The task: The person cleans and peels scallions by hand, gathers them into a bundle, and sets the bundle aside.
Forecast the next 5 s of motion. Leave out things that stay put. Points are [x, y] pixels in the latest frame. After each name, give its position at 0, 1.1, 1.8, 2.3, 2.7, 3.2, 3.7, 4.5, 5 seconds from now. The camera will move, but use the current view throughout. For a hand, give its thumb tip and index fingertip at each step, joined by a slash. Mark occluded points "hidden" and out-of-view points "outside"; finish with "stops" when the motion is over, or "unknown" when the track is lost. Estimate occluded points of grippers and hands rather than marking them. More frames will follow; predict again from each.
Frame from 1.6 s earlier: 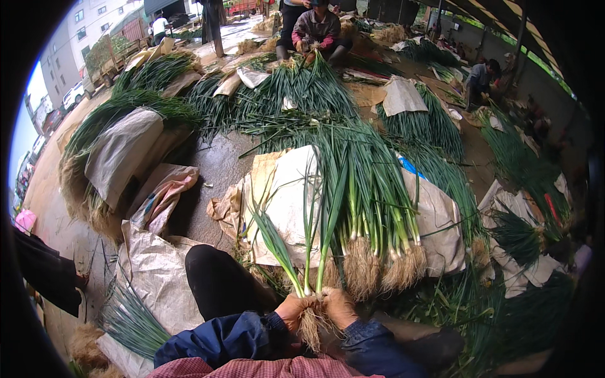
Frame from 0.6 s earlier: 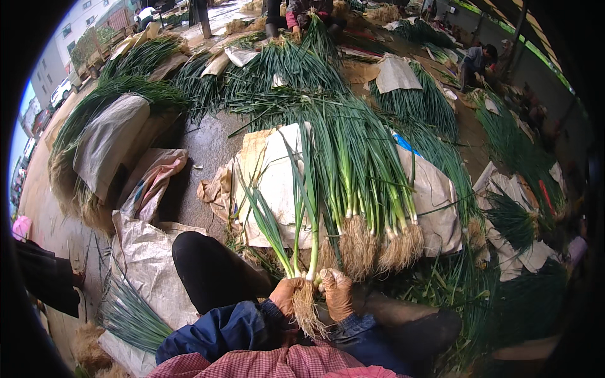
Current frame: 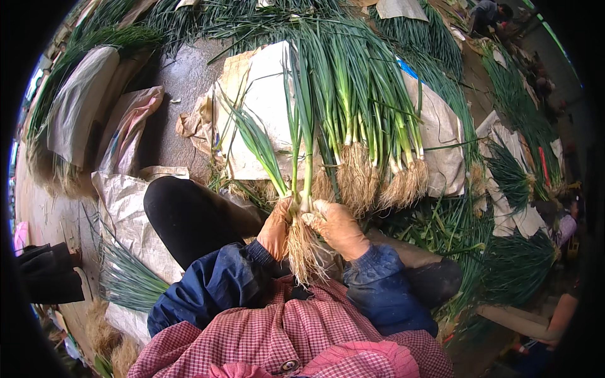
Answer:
bundle of scallions: [291, 170] [295, 178] [281, 187] [287, 187] [288, 192] [291, 184] [253, 161] [300, 182] [287, 172]
left hand: [293, 203]/[303, 202] [319, 214]/[316, 205] [306, 226]/[309, 223] [302, 222]/[310, 220] [309, 230]/[312, 222] [312, 222]/[312, 209] [264, 205]/[269, 197] [324, 223]/[322, 209] [303, 215]/[310, 210]
right hand: [310, 215]/[308, 206] [332, 182]/[335, 186] [313, 189]/[308, 187] [324, 212]/[320, 192] [356, 240]/[353, 236] [309, 214]/[307, 205] [313, 218]/[321, 215] [334, 182]/[329, 178] [344, 202]/[353, 170]

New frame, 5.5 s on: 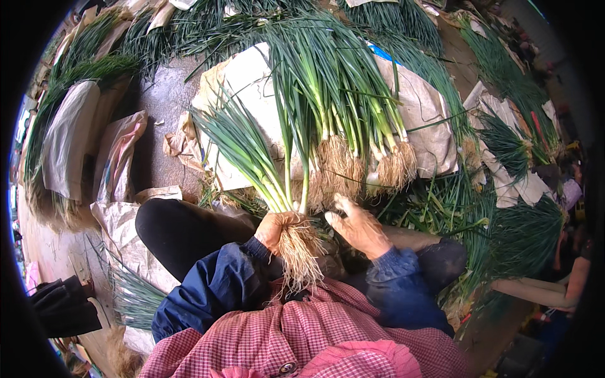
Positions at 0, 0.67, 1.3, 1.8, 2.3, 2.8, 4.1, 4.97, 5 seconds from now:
bundle of scallions: [277, 180] [263, 181] [276, 176] [272, 181] [272, 179] [262, 177] [264, 176] [267, 180] [267, 182]
left hand: [300, 220]/[304, 216] [276, 228]/[295, 211] [303, 211]/[302, 203] [294, 222]/[298, 215] [300, 226]/[302, 213] [305, 224]/[308, 212] [288, 218]/[295, 204] [287, 218]/[295, 212] [286, 220]/[296, 214]
right hand: [330, 218]/[333, 208] [327, 153]/[339, 144] [339, 184]/[335, 187] [346, 194]/[341, 192] [304, 200]/[306, 196] [318, 178]/[308, 176] [313, 164]/[321, 159] [342, 172]/[338, 187] [339, 173]/[332, 188]

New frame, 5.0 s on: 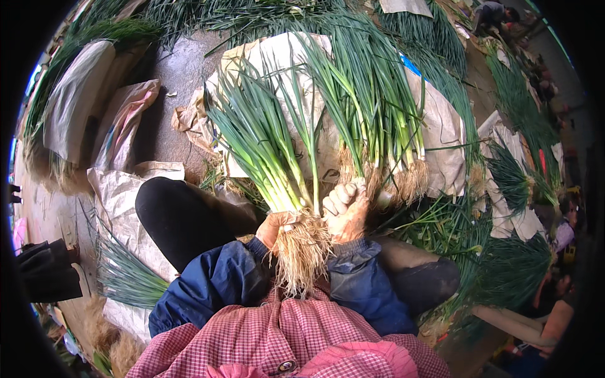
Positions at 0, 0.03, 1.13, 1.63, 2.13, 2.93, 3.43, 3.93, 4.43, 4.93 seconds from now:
bundle of scallions: [281, 175] [281, 176] [278, 184] [282, 185] [283, 185] [274, 187] [256, 187] [257, 188] [257, 177] [278, 153]
left hand: [295, 217]/[305, 213] [295, 219]/[304, 214] [290, 221]/[312, 217] [300, 227]/[308, 226] [303, 227]/[307, 224] [288, 230]/[295, 224] [274, 225]/[286, 221] [259, 226]/[275, 217] [266, 226]/[288, 216] [290, 207]/[308, 196]
right hand: [359, 180]/[353, 195] [356, 180]/[348, 195] [376, 176]/[366, 179] [320, 175]/[322, 172] [308, 181]/[314, 179] [302, 196]/[302, 187] [328, 211]/[322, 205] [304, 198]/[303, 189] [308, 223]/[306, 216] [375, 178]/[379, 167]

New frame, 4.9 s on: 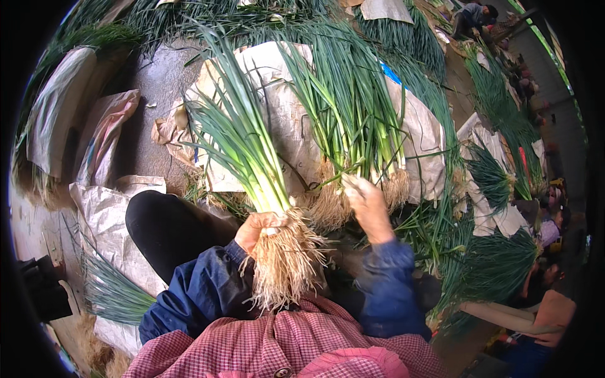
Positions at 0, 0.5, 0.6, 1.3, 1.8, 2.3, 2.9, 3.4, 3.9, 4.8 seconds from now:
bundle of scallions: [262, 170] [271, 186] [265, 188] [249, 193] [255, 195] [240, 166] [295, 184] [279, 191] [275, 180] [280, 191]
small thin scallion: hidden hidden hidden hidden [301, 173] [451, 208] [456, 217] stops
left hand: [276, 224]/[293, 212] [288, 228]/[298, 223] [283, 228]/[292, 224] [259, 234]/[277, 220] [268, 246]/[281, 240] [245, 221]/[267, 204] [305, 239]/[313, 225] [284, 247]/[299, 229] [291, 236]/[304, 220] [293, 239]/[302, 219]
right hand: [357, 190]/[360, 178] [300, 191]/[303, 184] [303, 193]/[304, 190] [289, 213]/[285, 216] [286, 214]/[286, 213] [442, 238]/[452, 228] [331, 218]/[329, 218] [353, 190]/[345, 190] [353, 166]/[361, 163] [324, 207]/[316, 204]

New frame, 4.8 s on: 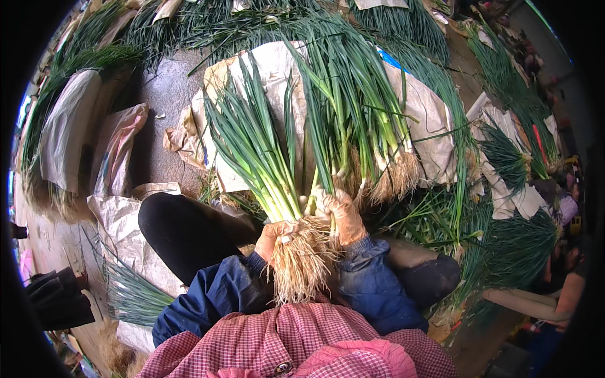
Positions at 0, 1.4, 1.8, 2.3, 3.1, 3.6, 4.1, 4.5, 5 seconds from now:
bundle of scallions: [276, 184] [265, 187] [280, 185] [282, 187] [279, 189] [260, 186] [278, 186] [269, 186] [297, 189]
long slender scallion: [326, 97] [326, 97] [326, 97] [326, 97] [326, 97] [313, 126] [315, 149] [412, 126] [362, 138]
left hand: [292, 229]/[302, 210] [282, 232]/[292, 233] [298, 225]/[311, 220] [312, 226]/[325, 219] [290, 239]/[310, 228] [277, 238]/[303, 213] [282, 228]/[293, 228] [277, 232]/[298, 217] [296, 237]/[306, 235]
right hand: [321, 195]/[314, 193] [324, 181]/[331, 178] [341, 203]/[335, 202] [383, 232]/[377, 230] [340, 206]/[338, 203] [325, 174]/[329, 169] [318, 189]/[315, 188] [409, 177]/[399, 180] [330, 195]/[332, 194]

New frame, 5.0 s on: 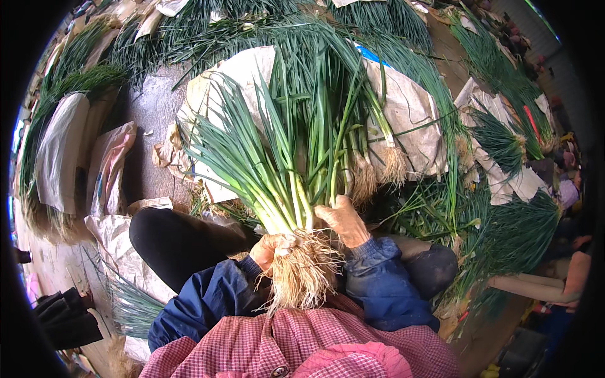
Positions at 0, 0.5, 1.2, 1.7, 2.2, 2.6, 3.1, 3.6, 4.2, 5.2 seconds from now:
bundle of scallions: [282, 194] [280, 193] [246, 190] [279, 197] [268, 191] [269, 191] [267, 198] [247, 209] [270, 192] [151, 211]
long slender scallion: [340, 137] [413, 141] [404, 139] [339, 146] [351, 144] [380, 151] [361, 95] [370, 103] stops
left hand: [283, 242]/[294, 239] [280, 233]/[293, 232] [246, 245]/[256, 241] [266, 250]/[277, 247] [256, 248]/[265, 248] [267, 241]/[276, 240] [263, 251]/[277, 247] [249, 258]/[275, 242] [262, 238]/[278, 239] [148, 255]/[168, 238]
right hand: [317, 197]/[319, 196] [393, 214]/[383, 213] [371, 203]/[366, 199] [310, 207]/[309, 205] [319, 194]/[309, 203] [374, 233]/[364, 232] [362, 158]/[368, 132] [402, 176]/[403, 170] [289, 238]/[273, 239] [199, 167]/[205, 142]

